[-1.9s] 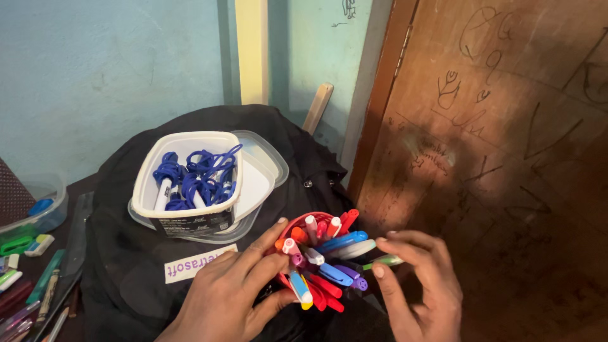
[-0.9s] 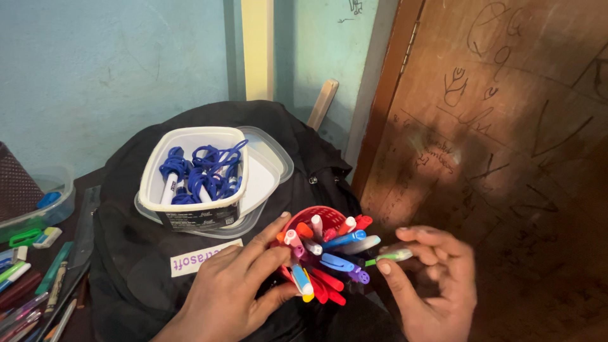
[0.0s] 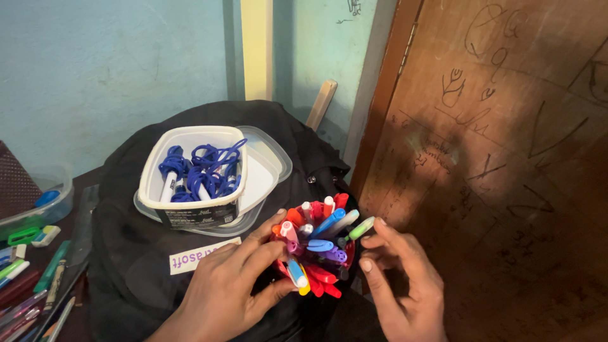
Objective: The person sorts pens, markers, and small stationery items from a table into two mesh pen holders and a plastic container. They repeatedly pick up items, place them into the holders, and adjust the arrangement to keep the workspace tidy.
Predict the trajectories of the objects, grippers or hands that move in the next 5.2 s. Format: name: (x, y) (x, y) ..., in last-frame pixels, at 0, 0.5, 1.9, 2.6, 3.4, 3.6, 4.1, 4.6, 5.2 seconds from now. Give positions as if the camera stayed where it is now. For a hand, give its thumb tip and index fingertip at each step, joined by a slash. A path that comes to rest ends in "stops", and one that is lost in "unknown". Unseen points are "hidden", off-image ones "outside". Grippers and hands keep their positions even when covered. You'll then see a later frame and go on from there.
red mesh pen holder: (312, 247) (306, 242) outside outside outside stops
pen with light green cap: (357, 232) (365, 242) outside outside outside stops
left hand: (293, 289)/(279, 250) (293, 286)/(277, 246) outside outside outside outside outside outside outside
right hand: (366, 261)/(378, 223) (378, 267)/(399, 242) (204, 334)/(193, 292) (97, 264)/(89, 240) (52, 250)/(45, 233) (37, 255)/(31, 238) (5, 270)/outside (8, 269)/outside (5, 273)/outside

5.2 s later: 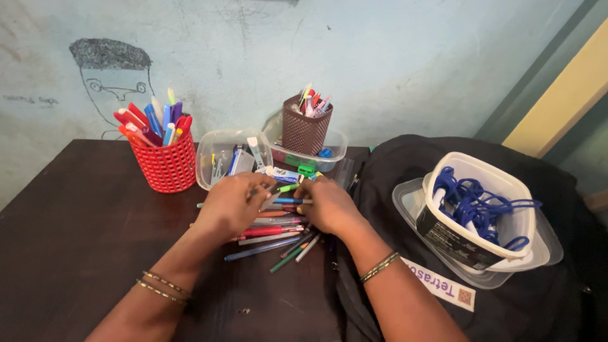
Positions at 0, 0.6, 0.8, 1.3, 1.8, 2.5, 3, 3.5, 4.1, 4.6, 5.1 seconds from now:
red mesh pen holder: (166, 162) (166, 162) (166, 162) (166, 162) (166, 162) (166, 162) (166, 162) (166, 162) (170, 155) (173, 166) (191, 161)
pen with light green cap: (171, 98) (171, 98) (171, 98) (171, 98) (171, 98) (171, 98) (171, 98) (171, 98) (177, 96) (184, 104) (215, 87)
red thread snips: (264, 195) (269, 201) (292, 192) (307, 185) (294, 195) (303, 198) stops
clear pen with purple ends: hidden hidden hidden hidden hidden (283, 196) (281, 189) (298, 170) (311, 169) (305, 173) (311, 158)
left hand: (268, 189)/(275, 180) (272, 180)/(270, 154) (269, 171)/(262, 151) (279, 220)/(277, 214) (271, 223)/(271, 219) (274, 206)/(274, 194) (267, 195)/(264, 182) (199, 152)/(180, 136) (189, 157)/(158, 142) (195, 153)/(152, 152) (215, 144)/(160, 130)
right hand: (300, 211)/(300, 197) (272, 203)/(277, 201) (291, 173)/(291, 177) (310, 182)/(313, 177) (301, 187)/(302, 182) (302, 225)/(301, 215) (299, 181)/(301, 177) (322, 150)/(324, 151) (334, 145)/(334, 148) (328, 151)/(329, 150) (339, 144)/(340, 142)

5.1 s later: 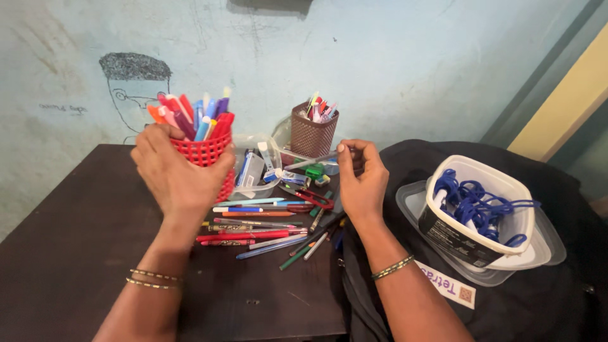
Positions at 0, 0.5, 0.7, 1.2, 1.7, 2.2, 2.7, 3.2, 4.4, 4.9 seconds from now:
red mesh pen holder: (204, 161) (242, 165) (237, 165) (247, 170) (257, 179) (252, 176) (223, 164) (225, 166) (226, 163) (221, 161)
pen with light green cap: (226, 94) (282, 116) (275, 117) (302, 134) (314, 139) (304, 131) (254, 105) (251, 103) (243, 99) (236, 98)
red thread snips: (310, 197) (310, 197) (310, 197) (310, 197) (310, 197) (310, 197) (298, 198) (293, 193) (305, 197) (305, 197)
clear pen with purple ends: (315, 160) (322, 143) (327, 121) (305, 149) (301, 154) hidden hidden hidden hidden hidden
clear pen with maroon cap: hidden hidden hidden hidden hidden hidden hidden hidden (284, 211) (289, 183)
left hand: (226, 147)/(176, 134) (264, 168)/(219, 128) (258, 167)/(215, 125) (275, 183)/(252, 149) (286, 187)/(259, 150) (282, 180)/(249, 150) (251, 158)/(203, 138) (262, 161)/(202, 137) (248, 159)/(180, 124) (251, 157)/(178, 122)
right hand: (341, 147)/(343, 145) (355, 145)/(360, 139) (374, 143)/(375, 135) (345, 147)/(339, 136) (323, 156)/(328, 152) (329, 155)/(323, 143) (296, 208)/(294, 198) (305, 199)/(296, 186) (301, 221)/(296, 205) (313, 175)/(314, 168)

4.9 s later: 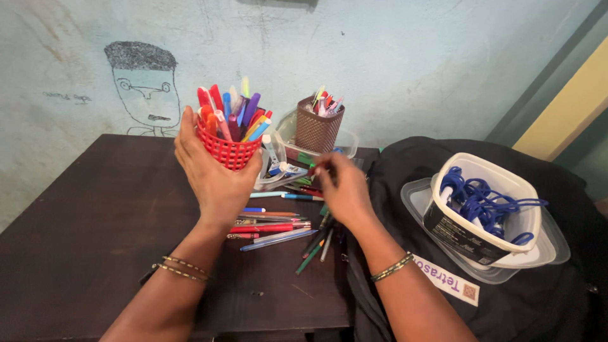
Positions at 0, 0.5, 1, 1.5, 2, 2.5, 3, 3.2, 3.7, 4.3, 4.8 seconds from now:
red mesh pen holder: (229, 152) (236, 154) (255, 159) (260, 163) (266, 168) (267, 169) (260, 166) (251, 160) (246, 159) stops
pen with light green cap: (245, 87) (256, 89) (281, 97) (287, 101) (301, 109) (308, 114) (297, 109) (282, 102) (271, 96) stops
clear pen with maroon cap: (295, 177) (334, 144) (354, 135) (326, 149) (335, 148) (300, 163) (292, 159) (275, 153) (265, 146) (261, 143) (262, 142)
left hand: (258, 149)/(185, 111) (266, 155)/(205, 110) (280, 163)/(232, 118) (284, 168)/(245, 121) (290, 178)/(260, 127) (290, 181)/(264, 129) (284, 171)/(251, 123) (274, 164)/(238, 117) (269, 157)/(226, 116) (269, 156)/(220, 115) (269, 156)/(219, 114)
right hand: (318, 169)/(319, 162) (363, 141)/(381, 131) (396, 135)/(408, 126) (361, 145)/(375, 136) (369, 138)/(383, 132) (311, 169)/(317, 161) (311, 167)/(307, 152) (297, 183)/(291, 151) (291, 182)/(284, 176) (292, 221)/(280, 218) (299, 212)/(291, 209)

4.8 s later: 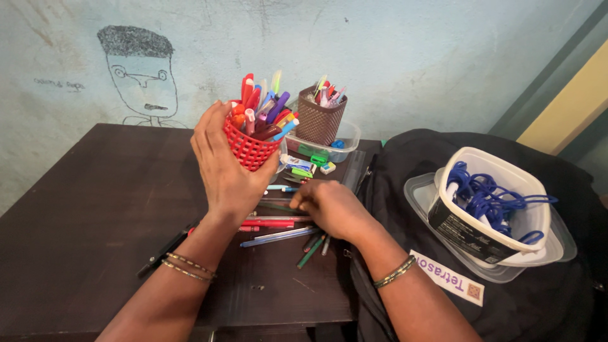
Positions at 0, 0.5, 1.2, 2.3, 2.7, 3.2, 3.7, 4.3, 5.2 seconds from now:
red mesh pen holder: (250, 148) (251, 147) (254, 149) (266, 155) (267, 158) (271, 160) (254, 152) stops
pen with light green cap: (276, 83) (279, 85) (281, 86) (303, 98) (311, 103) (321, 111) (289, 93) (291, 92) (296, 91)
clear pen with maroon cap: (268, 133) (269, 134) (273, 136) (289, 150) (295, 151) (304, 157) (278, 137) (279, 138) (283, 139)
grey pen with pink end: (275, 200) (287, 179) (324, 152) (328, 141) (307, 149) (312, 150) hidden hidden hidden
clear pen with red ends: (276, 218) (276, 218) (276, 218) (276, 218) (276, 218) (276, 218) (276, 218) (280, 216) (309, 172)
left hand: (274, 148)/(224, 104) (276, 150)/(227, 105) (278, 152)/(231, 104) (289, 163)/(257, 113) (289, 167)/(263, 114) (297, 173)/(272, 117) (279, 155)/(238, 103) (281, 155)/(240, 105) (282, 157)/(243, 106)
right hand: (303, 206)/(296, 203) (306, 171)/(302, 165) (360, 141)/(369, 127) (361, 140)/(360, 130) (319, 159)/(314, 150) (320, 162)/(319, 152) (297, 211)/(296, 207) (312, 222)/(309, 213) (315, 162)/(317, 160)

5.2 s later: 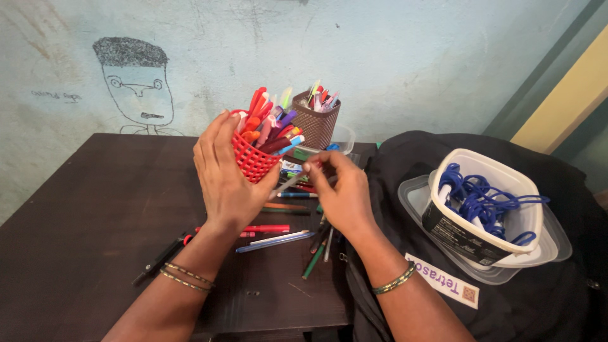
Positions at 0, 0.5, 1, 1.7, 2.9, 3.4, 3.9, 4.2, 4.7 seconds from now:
red mesh pen holder: (251, 158) (246, 157) (249, 159) (257, 162) (193, 146) (177, 161) (177, 177) stops
pen with light green cap: (286, 98) (277, 96) (287, 103) (299, 110) (200, 78) (171, 102) (159, 107) stops
clear pen with red ends: (291, 181) (323, 159) (324, 148) (307, 154) hidden hidden hidden hidden hidden
left hand: (275, 163)/(234, 114) (275, 165)/(238, 117) (279, 167)/(251, 121) (285, 173)/(264, 128) (222, 138)/(152, 108) (197, 144)/(124, 125) (214, 145)/(141, 112) (313, 198)/(300, 159) (332, 256)/(342, 219)
right hand: (308, 166)/(310, 164) (371, 140)/(360, 140) (383, 137)/(370, 135) (333, 148)/(340, 138) (310, 167)/(308, 161) (323, 161)/(323, 157) (330, 161)/(333, 160) (331, 168)/(336, 165) (334, 169)/(344, 155)

